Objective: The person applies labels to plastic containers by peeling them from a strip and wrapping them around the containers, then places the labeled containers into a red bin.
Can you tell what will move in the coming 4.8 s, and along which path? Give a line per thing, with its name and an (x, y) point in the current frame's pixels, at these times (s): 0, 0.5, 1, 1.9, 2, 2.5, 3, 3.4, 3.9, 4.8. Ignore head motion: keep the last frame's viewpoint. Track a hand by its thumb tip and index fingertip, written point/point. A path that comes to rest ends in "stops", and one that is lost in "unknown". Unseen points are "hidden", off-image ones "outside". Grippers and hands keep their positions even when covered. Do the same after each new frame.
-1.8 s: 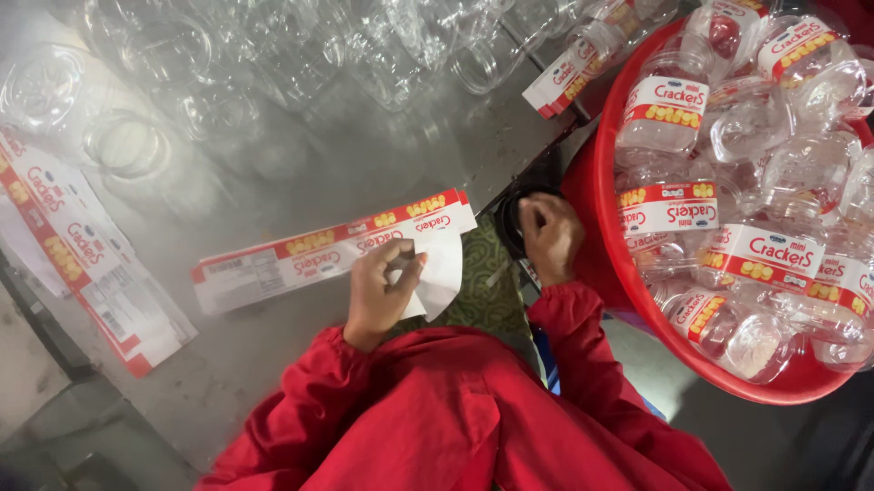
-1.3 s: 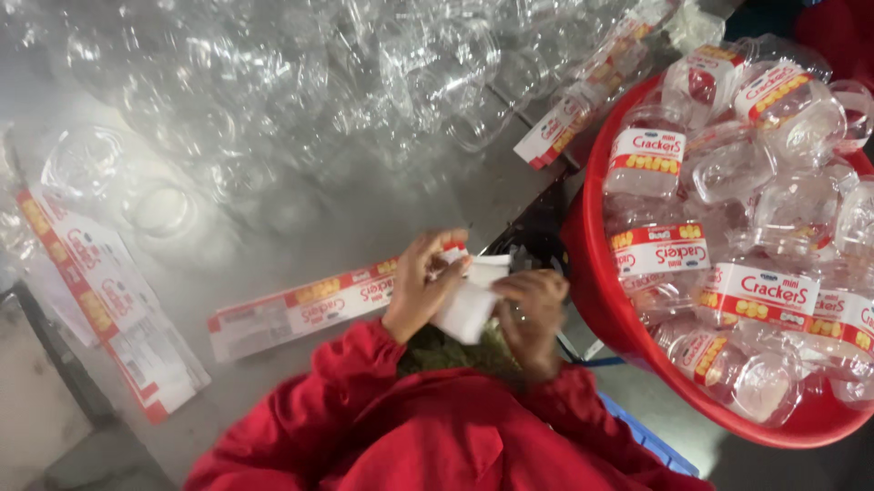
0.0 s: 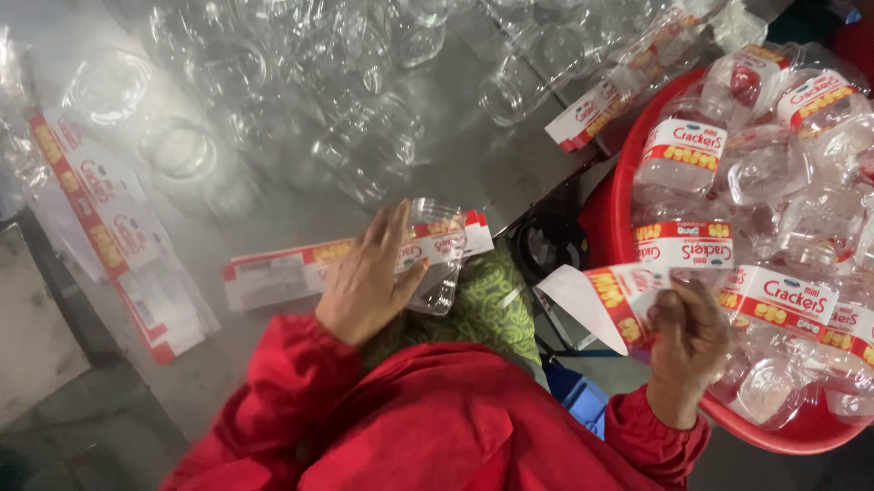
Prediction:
red and white Crackers label: (621, 297) (554, 327) (468, 323) (492, 262) (484, 256) (445, 210) (443, 209) (442, 212) (441, 213) (491, 283)
clear plastic jar: (433, 256) (456, 309) (468, 317) (488, 255) (478, 247) (438, 209) (434, 210) (433, 212) (434, 208) (482, 276)
left hand: (420, 269)/(401, 202) (442, 316)/(440, 287) (439, 322)/(462, 270) (470, 259)/(455, 231) (471, 256)/(449, 238) (425, 219)/(410, 197) (423, 221)/(408, 202) (423, 219)/(407, 204) (423, 218)/(406, 204) (460, 289)/(445, 239)
right hand: (667, 293)/(663, 286) (565, 300)/(563, 295) (539, 313)/(552, 293) (496, 338)/(496, 338) (507, 335)/(509, 334) (480, 284)/(484, 268) (439, 286)/(431, 272) (437, 302)/(432, 297) (543, 258)/(540, 248) (503, 268)/(528, 221)

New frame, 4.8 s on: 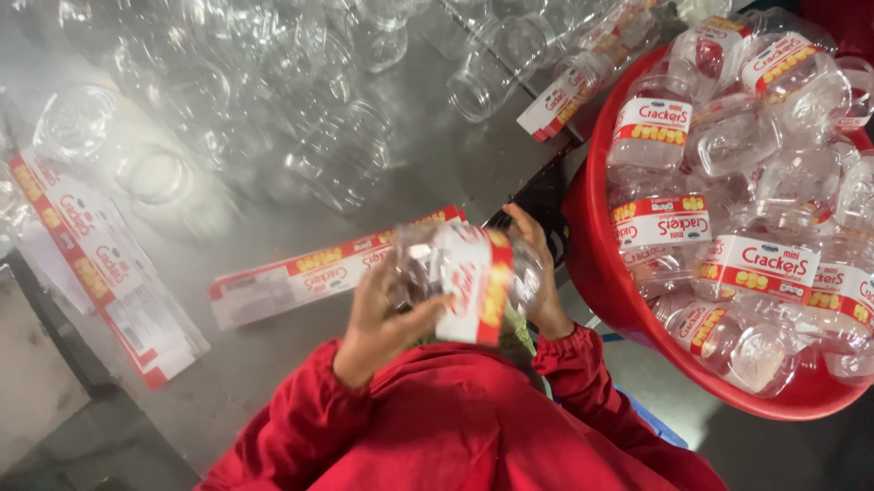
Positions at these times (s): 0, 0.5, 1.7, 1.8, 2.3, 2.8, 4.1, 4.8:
red and white Crackers label: (474, 284) (494, 290) (491, 269) (492, 270) (478, 262) (653, 229) (822, 352) (859, 343)
clear plastic jar: (464, 277) (487, 285) (480, 275) (481, 277) (461, 263) (649, 227) (825, 349) (847, 344)
left hand: (442, 293)/(423, 244) (466, 309)/(450, 240) (465, 313)/(453, 240) (461, 306)/(452, 242) (468, 310)/(449, 279) (424, 249)/(415, 205) (397, 257)/(398, 218) (388, 236)/(385, 232)
right hand: (486, 266)/(507, 218) (514, 276)/(525, 250) (499, 317)/(511, 313) (504, 308)/(514, 303) (518, 272)/(538, 218) (646, 258)/(746, 250) outside outside

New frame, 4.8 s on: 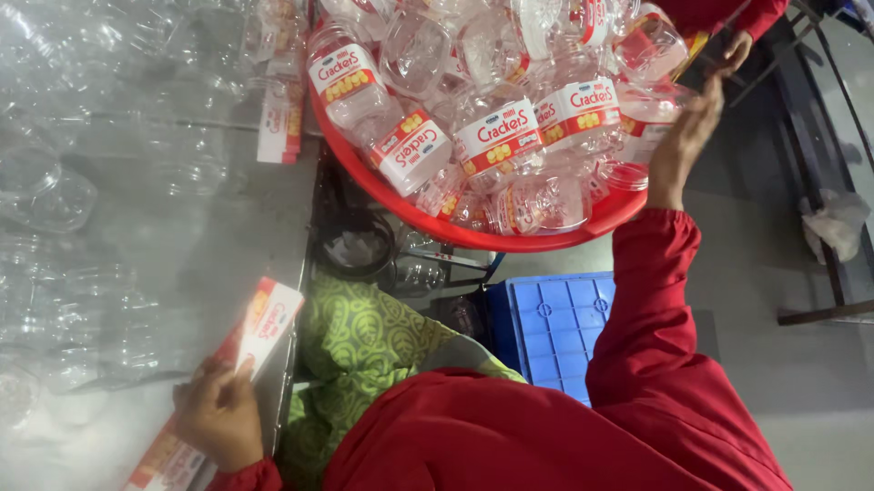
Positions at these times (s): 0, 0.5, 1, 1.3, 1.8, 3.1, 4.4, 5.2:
clear plastic jar: (646, 136) (628, 150) hidden hidden hidden hidden hidden hidden
red and white Crackers label: (265, 327) (256, 350) (220, 408) (206, 435) (184, 437) (203, 432) (192, 434) (197, 427)
left hand: (242, 366)/(232, 368) (258, 358)/(250, 363) (272, 358)/(255, 372) (264, 358)/(256, 371) (246, 363)/(237, 383) (263, 364)/(254, 373) (258, 369)/(248, 371) (252, 356)/(239, 344)
right hand: (694, 109)/(706, 79) (400, 275)/(384, 241) (267, 289)/(263, 212) (254, 262)/(255, 196) (326, 130)/(353, 95) (292, 87)/(294, 49) (287, 88)/(294, 43) (272, 88)/(276, 45)

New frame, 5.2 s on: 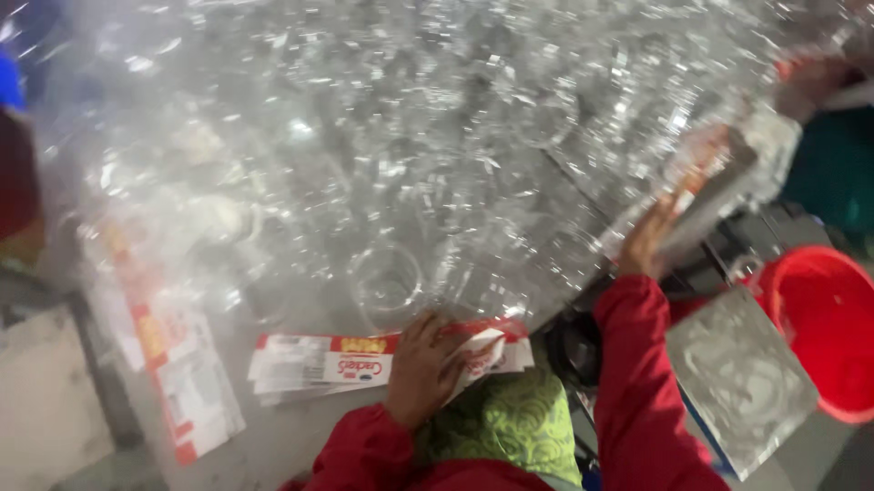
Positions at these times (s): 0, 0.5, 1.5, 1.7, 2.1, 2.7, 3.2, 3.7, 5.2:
red and white Crackers label: (382, 360) (386, 358) (548, 336) (679, 308) (533, 432) (526, 434) (506, 443) (492, 479) (478, 447)
left hand: (466, 356)/(464, 336) (466, 353)/(458, 353) (445, 351)/(455, 327) (463, 367)/(457, 326) (477, 423)/(472, 378) (457, 454)/(463, 450) (449, 456)/(448, 450) (485, 481)/(489, 457) (461, 438)/(459, 430)
right hand: (664, 202)/(691, 177) (702, 241)/(695, 217) (649, 337)/(660, 338) (714, 400)/(716, 398) (501, 466)/(500, 456) (472, 436)/(466, 432) (499, 456)/(489, 433) (480, 480)/(484, 466) (593, 338)/(594, 333)

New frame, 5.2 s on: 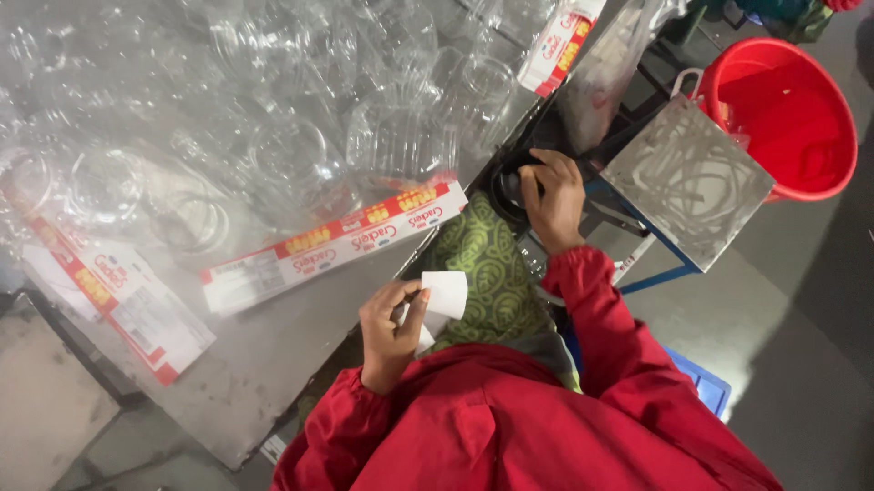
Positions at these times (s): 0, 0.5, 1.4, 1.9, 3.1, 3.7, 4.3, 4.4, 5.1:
red and white Crackers label: (440, 297) (487, 259) (529, 319) (494, 312) (503, 265) (601, 189) (735, 259) stops
clear plastic jar: (402, 143) (402, 143) (468, 315) (479, 311) (483, 272) (594, 192) (729, 262) stops
red and white Crackers label: hidden hidden (311, 255) (311, 255) (311, 255) (311, 255) (323, 263) (325, 261) (397, 229)
left hand: (422, 293)/(420, 289) (462, 235)/(462, 212) (460, 315)/(467, 282) (444, 326)/(452, 263) (465, 317)/(442, 260) (425, 256)/(407, 216) (403, 248)/(401, 243) (402, 250)/(401, 240) (382, 248)/(383, 226)
right hand: (529, 172)/(529, 167) (512, 259)/(507, 251) (536, 290)/(537, 284) (544, 304)/(555, 275) (486, 324)/(491, 313) (593, 220)/(652, 189) (446, 253)/(447, 227) (448, 244)/(446, 228) (466, 235)/(463, 207)

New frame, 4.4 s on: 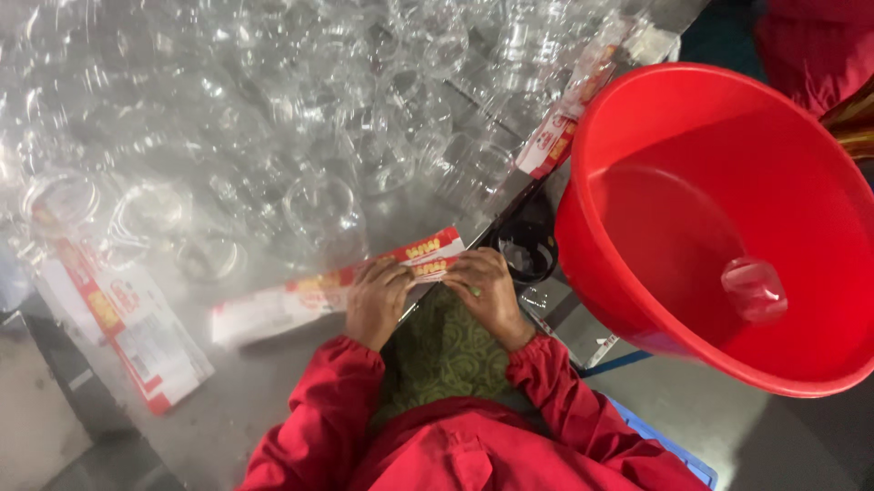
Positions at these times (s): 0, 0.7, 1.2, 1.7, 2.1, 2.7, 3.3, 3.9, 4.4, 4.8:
red and white Crackers label: (341, 288) (409, 264) (408, 268) (376, 281) (452, 352) (415, 340) (426, 344) (425, 347) (442, 356) (435, 347)
left hand: (408, 286)/(409, 276) (390, 282)/(393, 262) (422, 320)/(430, 298) (397, 313)/(365, 280) (438, 344)/(412, 287) (382, 348)/(380, 329) (427, 339)/(419, 328) (420, 340)/(423, 332) stops
right hand: (452, 283)/(452, 267) (468, 276)/(468, 249) (444, 284)/(436, 255) (487, 254)/(478, 250) (476, 325)/(472, 321) (476, 315)/(475, 309) (449, 339)/(445, 337) (431, 348)/(432, 330) (440, 339)/(432, 333) (433, 353)/(429, 333)

